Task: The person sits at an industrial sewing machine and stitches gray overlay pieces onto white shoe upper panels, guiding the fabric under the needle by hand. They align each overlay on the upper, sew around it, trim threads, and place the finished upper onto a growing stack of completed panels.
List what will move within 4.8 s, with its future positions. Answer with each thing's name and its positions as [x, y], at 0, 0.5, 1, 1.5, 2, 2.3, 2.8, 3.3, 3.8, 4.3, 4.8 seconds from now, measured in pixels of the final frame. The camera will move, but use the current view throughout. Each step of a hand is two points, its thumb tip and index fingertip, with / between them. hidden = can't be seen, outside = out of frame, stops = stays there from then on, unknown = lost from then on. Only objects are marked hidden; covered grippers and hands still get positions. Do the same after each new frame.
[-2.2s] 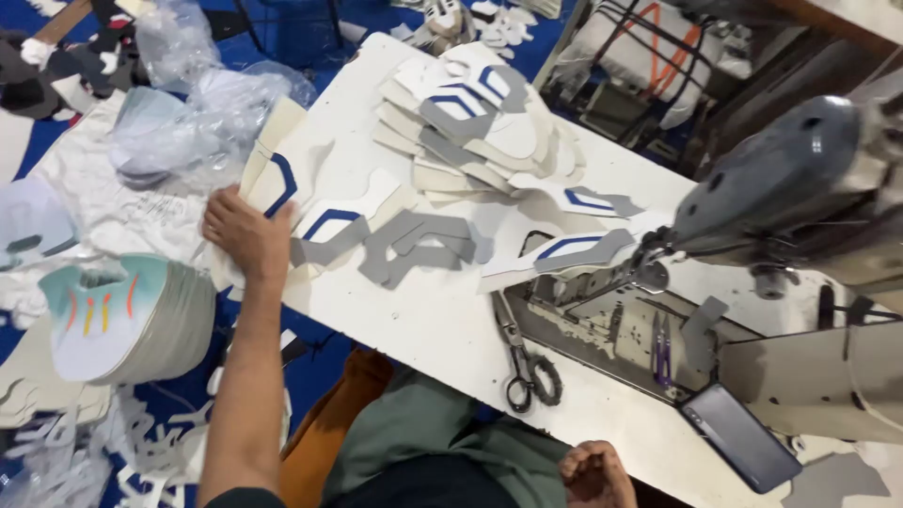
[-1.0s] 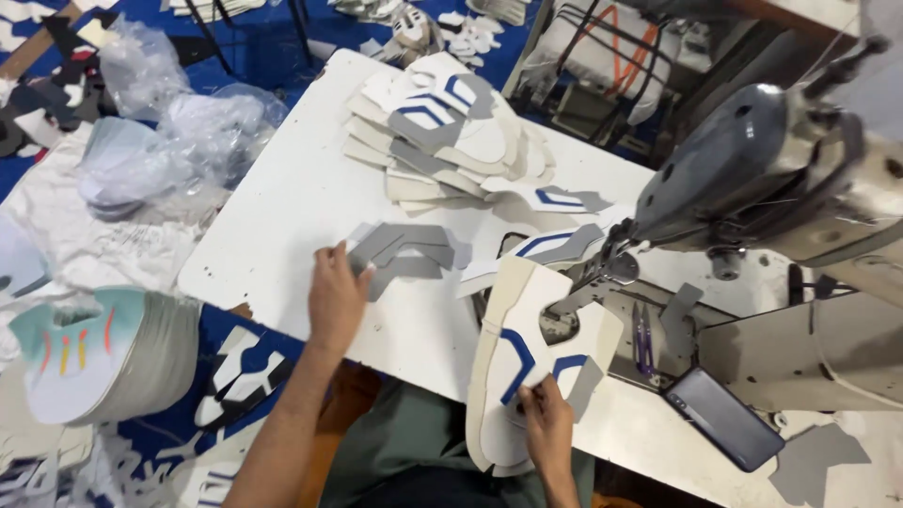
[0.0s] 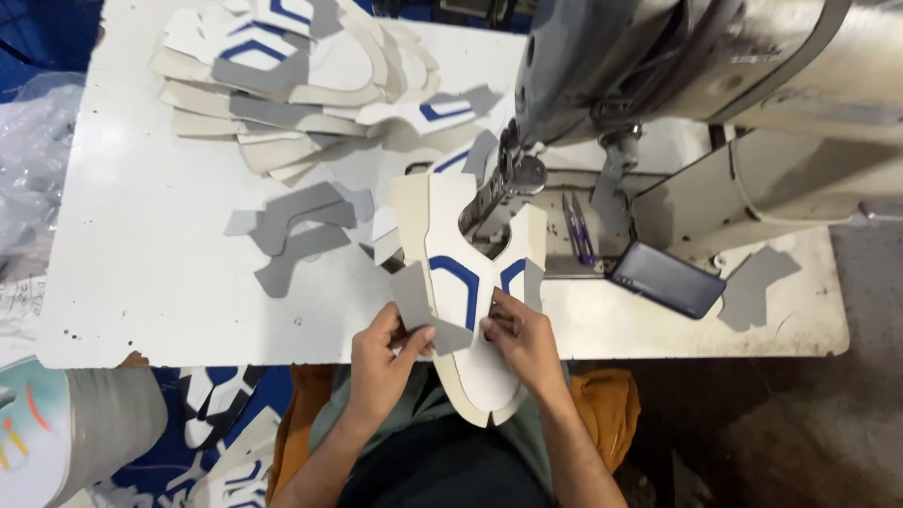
gray overlay piece: [422, 312] [434, 307] [438, 303] [429, 301] [428, 301] [423, 298] [419, 299] [413, 299] [421, 298] stops
left hand: [434, 331]/[429, 321] [442, 325]/[434, 316] [441, 326]/[430, 314] [440, 322]/[431, 305] [436, 321]/[430, 315] [449, 332]/[439, 303] [447, 332]/[435, 298] [443, 330]/[434, 298] [445, 329]/[432, 294] [446, 331]/[433, 298] [451, 333]/[439, 306]
right hand: [486, 324]/[487, 287] [491, 317]/[481, 290] [475, 336]/[478, 290] [473, 336]/[479, 290] [474, 335]/[483, 289] [470, 334]/[479, 291] [469, 333]/[472, 288] [533, 332]/[526, 326] [541, 316]/[535, 297] [465, 335]/[470, 322] [469, 335]/[474, 324]

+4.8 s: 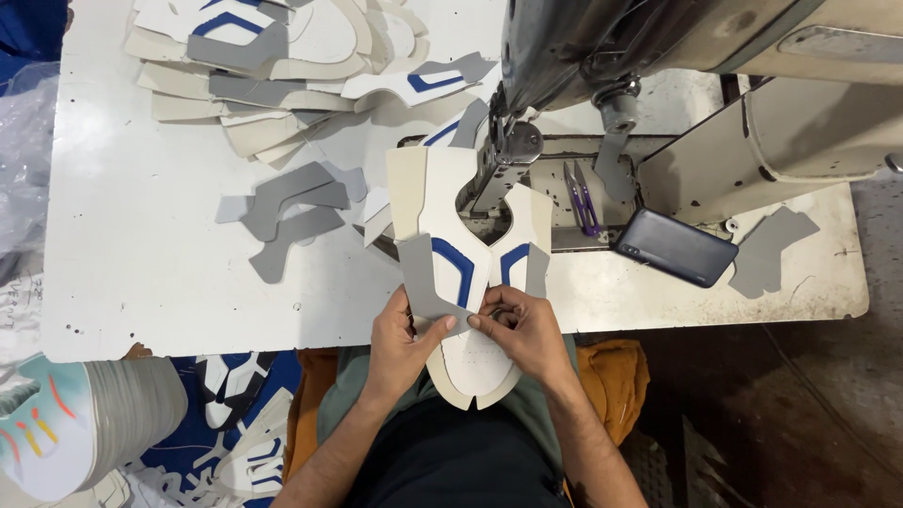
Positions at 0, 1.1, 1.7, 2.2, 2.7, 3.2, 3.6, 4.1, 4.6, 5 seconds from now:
white shoe upper with blue stripes: [468, 277] [475, 286] [501, 277] [473, 238] [498, 227] [550, 218] [547, 208] [554, 188] [551, 197] [542, 187]
gray overlay piece: [422, 286] [443, 302] [471, 277] [448, 218] [478, 210] [515, 198] [513, 187] [518, 171] [520, 177] [513, 167]
white shoe upper with blue stripes: [437, 109] [437, 109] [437, 109] [437, 109] [437, 109] [437, 109] [437, 109] [437, 109] [437, 109] [457, 64]
large black-handled scissors: hidden [408, 262] [408, 262] [408, 262] [408, 262] [408, 262] [408, 262] [408, 262] [443, 287] [464, 293]
left hand: [453, 319]/[441, 291] [446, 267]/[447, 259] [513, 226]/[496, 226] [502, 170]/[514, 169] [508, 150]/[501, 155] [514, 193]/[495, 172] [508, 176]/[504, 151] [509, 149]/[506, 127] [508, 154]/[499, 130] [451, 153]/[417, 110]
right hand: [471, 321]/[476, 310] [479, 327]/[482, 303] [481, 317]/[488, 309] [461, 263]/[469, 253] [499, 249]/[504, 237] [551, 239]/[557, 230] [551, 228]/[557, 219] [585, 205]/[593, 187] [469, 314]/[473, 280] [491, 329]/[500, 309]

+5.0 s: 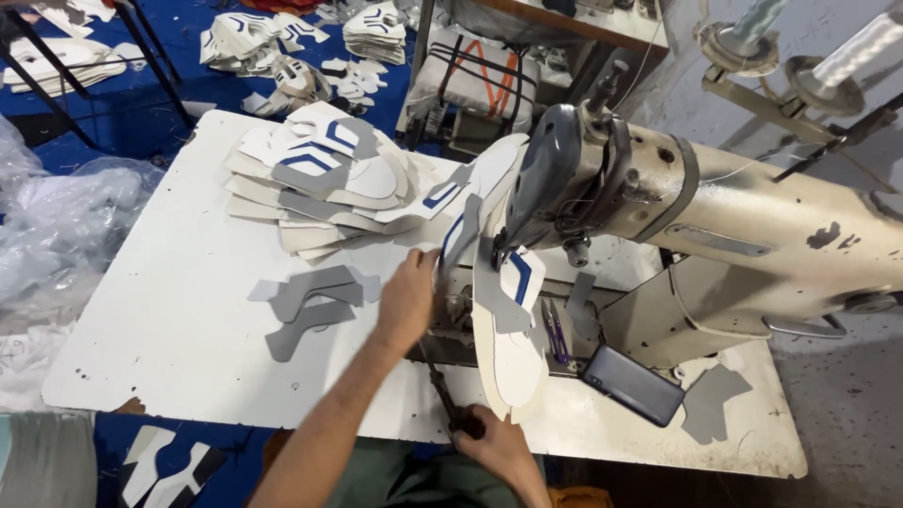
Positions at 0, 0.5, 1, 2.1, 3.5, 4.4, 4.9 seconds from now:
white shoe upper with blue stripes: [508, 303] [508, 303] [508, 303] [524, 317] [519, 314] [518, 312] [500, 305]
white shoe upper with blue stripes: [459, 214] [443, 209] [435, 212] [340, 178] stops
large black-handled scissors: [443, 392] [438, 368] [439, 319] [517, 341] stops
left hand: [448, 277]/[427, 243] [395, 248]/[394, 238] [400, 255]/[395, 250] [502, 306]/[469, 263] [501, 313]/[482, 278] [486, 282]/[482, 264] [484, 287]/[471, 265]
right hand: [460, 436]/[470, 418] [490, 374]/[426, 390] [469, 325]/[444, 341] [563, 368]/[559, 353] [508, 330]/[510, 330] [521, 317]/[523, 321] [496, 309]/[497, 322]

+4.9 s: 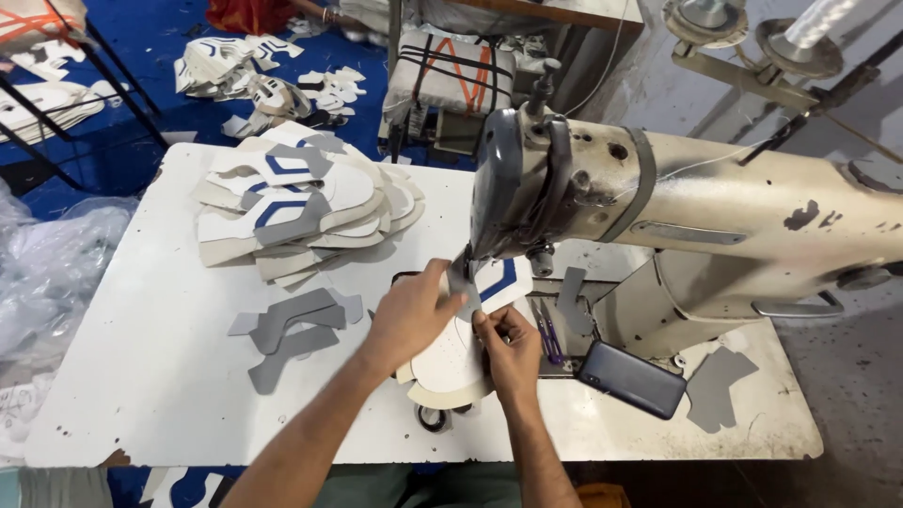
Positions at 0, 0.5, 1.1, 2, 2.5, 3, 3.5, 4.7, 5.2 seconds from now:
white shoe upper with blue stripes: [473, 313] [462, 305] [464, 296] [483, 293] [476, 283] [448, 277] [426, 265] [409, 229] [405, 234]
gray overlay piece: [464, 286] [461, 281] [455, 244] [437, 258] [424, 258] [416, 276] [421, 286] [423, 255] [424, 261]
left hand: [460, 293]/[446, 271] [461, 285]/[456, 254] [460, 260]/[456, 239] [454, 288]/[442, 263] [452, 287]/[420, 262] [442, 280]/[438, 274] [450, 292]/[449, 308] [446, 270]/[449, 278] [447, 274]/[444, 272]
right hand: [477, 313]/[480, 327] [476, 306]/[475, 317] [514, 369]/[514, 345] [549, 334]/[557, 300] [509, 334]/[513, 303] [524, 320]/[521, 294] [539, 292]/[529, 276] [575, 380]/[567, 359] unknown

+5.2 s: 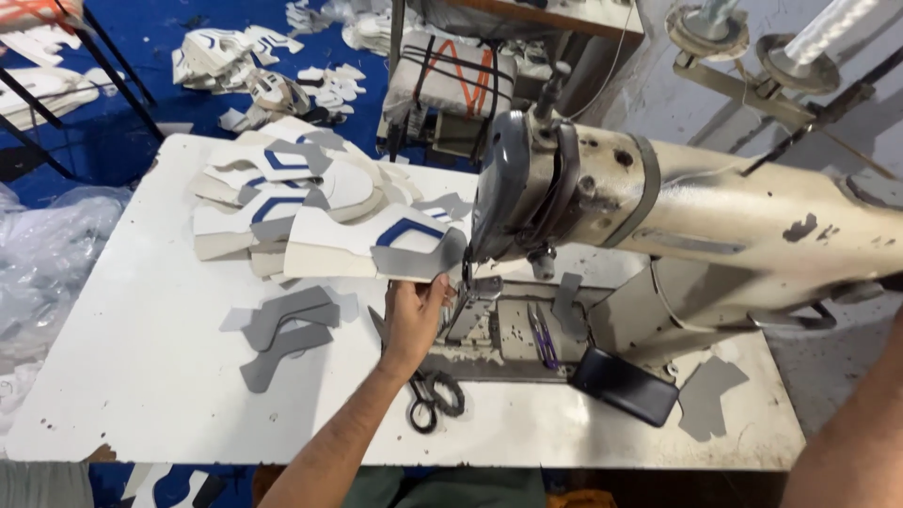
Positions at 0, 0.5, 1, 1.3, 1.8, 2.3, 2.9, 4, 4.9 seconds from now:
white shoe upper with blue stripes: [402, 233] [376, 191] [369, 253] [366, 259] [359, 254] [308, 221] [270, 204] stops
gray overlay piece: [420, 261] [386, 240] [382, 288] [385, 290] [377, 288] [322, 260] [270, 238] stops
large black-handled scissors: [420, 384] [420, 384] [420, 384] [403, 391] [431, 402] [434, 410] [424, 371] stops
gray overlay piece: [286, 308] [286, 308] [286, 308] [286, 308] [286, 308] [286, 308] [286, 308] [272, 346] [252, 338]
left hand: [443, 274]/[440, 273] [393, 253]/[394, 248] [388, 306]/[381, 303] [390, 311]/[380, 307] [382, 311]/[375, 305] [328, 282]/[324, 275] [297, 301]/[267, 278] [275, 367]/[253, 354] [260, 337]/[253, 330]

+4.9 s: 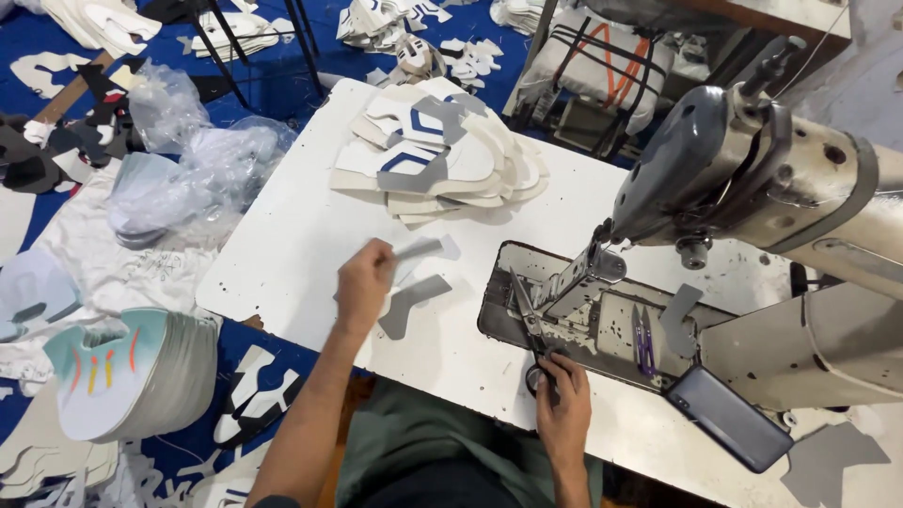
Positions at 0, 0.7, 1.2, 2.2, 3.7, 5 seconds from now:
gray overlay piece: [395, 258] [350, 279] [350, 279] [350, 279] [365, 270] [368, 287]
gray overlay piece: [411, 299] [411, 299] [411, 299] [418, 288] [388, 262] [407, 280]
light gray overlay piece: [440, 250] [424, 248] [430, 243] [359, 258] [368, 253] hidden
left hand: [391, 264]/[387, 256] [424, 255]/[415, 235] [436, 252]/[429, 234] [414, 301]/[406, 285] [382, 278]/[360, 251] [417, 285]/[436, 276]

